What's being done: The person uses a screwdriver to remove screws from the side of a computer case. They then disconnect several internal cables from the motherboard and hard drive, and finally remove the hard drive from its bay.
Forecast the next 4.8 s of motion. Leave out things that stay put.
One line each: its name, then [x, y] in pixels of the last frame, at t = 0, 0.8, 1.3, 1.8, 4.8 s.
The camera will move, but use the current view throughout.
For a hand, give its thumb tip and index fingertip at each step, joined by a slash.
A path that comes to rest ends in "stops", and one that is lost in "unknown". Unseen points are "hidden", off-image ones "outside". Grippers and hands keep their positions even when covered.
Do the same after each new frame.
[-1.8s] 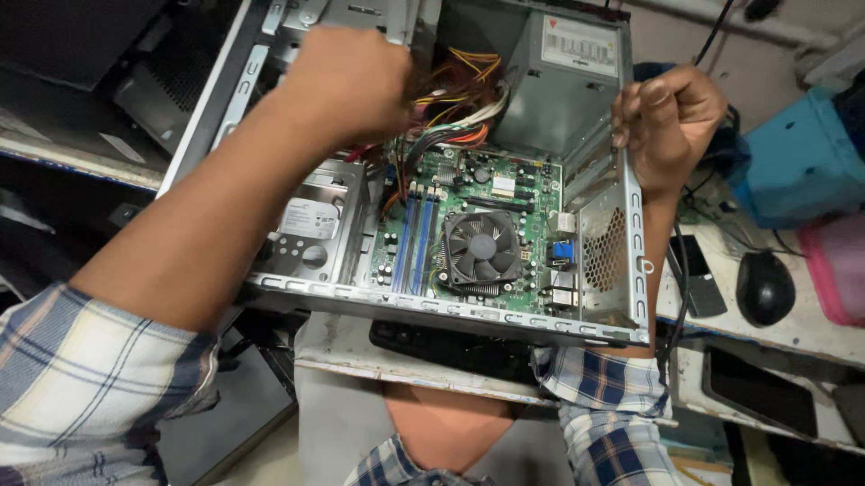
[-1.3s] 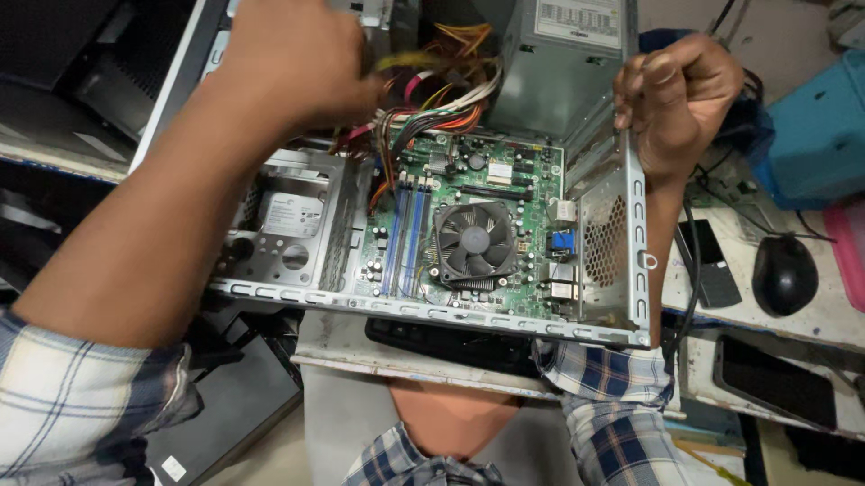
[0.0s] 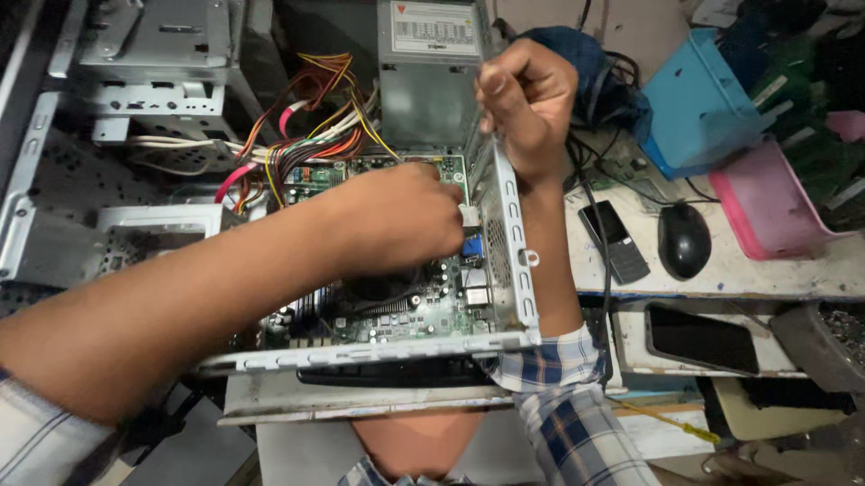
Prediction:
yellow and black CPU power cable: [378, 138] [357, 162] [362, 163] [362, 167] [351, 209]
bundle of multicolored power wires: [318, 101] [318, 101] [318, 101] [318, 101] [237, 163]
red SATA cable: [288, 117] [288, 117] [288, 117] [288, 117] [273, 154]
left hand: [433, 243]/[417, 240] [431, 242]/[433, 244] [444, 251]/[446, 244] [439, 259]/[447, 243] [177, 38]/[187, 30]
right hand: [498, 74]/[496, 92] [504, 91]/[493, 104] [499, 91]/[489, 104] [498, 91]/[489, 103] [311, 152]/[285, 134]

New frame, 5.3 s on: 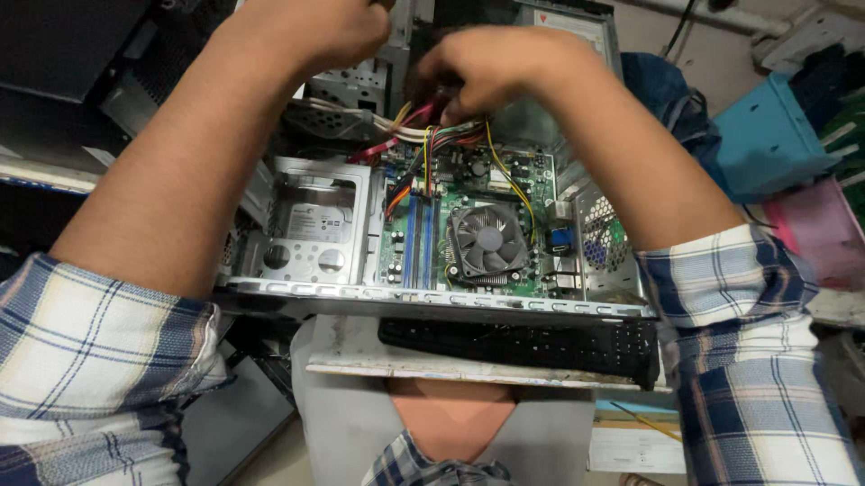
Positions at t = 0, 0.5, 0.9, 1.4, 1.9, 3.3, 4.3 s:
bundle of multicolored power wires: [439, 115] [456, 99] [464, 100] [461, 101] [453, 109] [454, 105] [434, 119]
red SATA cable: [416, 115] [438, 116] [442, 108] [446, 87] [433, 103] [443, 84] hidden
right hand: [443, 124]/[420, 101] [426, 73]/[428, 56] [463, 103]/[446, 79] [457, 83]/[443, 76] [442, 104]/[439, 79] [448, 89]/[439, 75] [436, 101]/[436, 94]

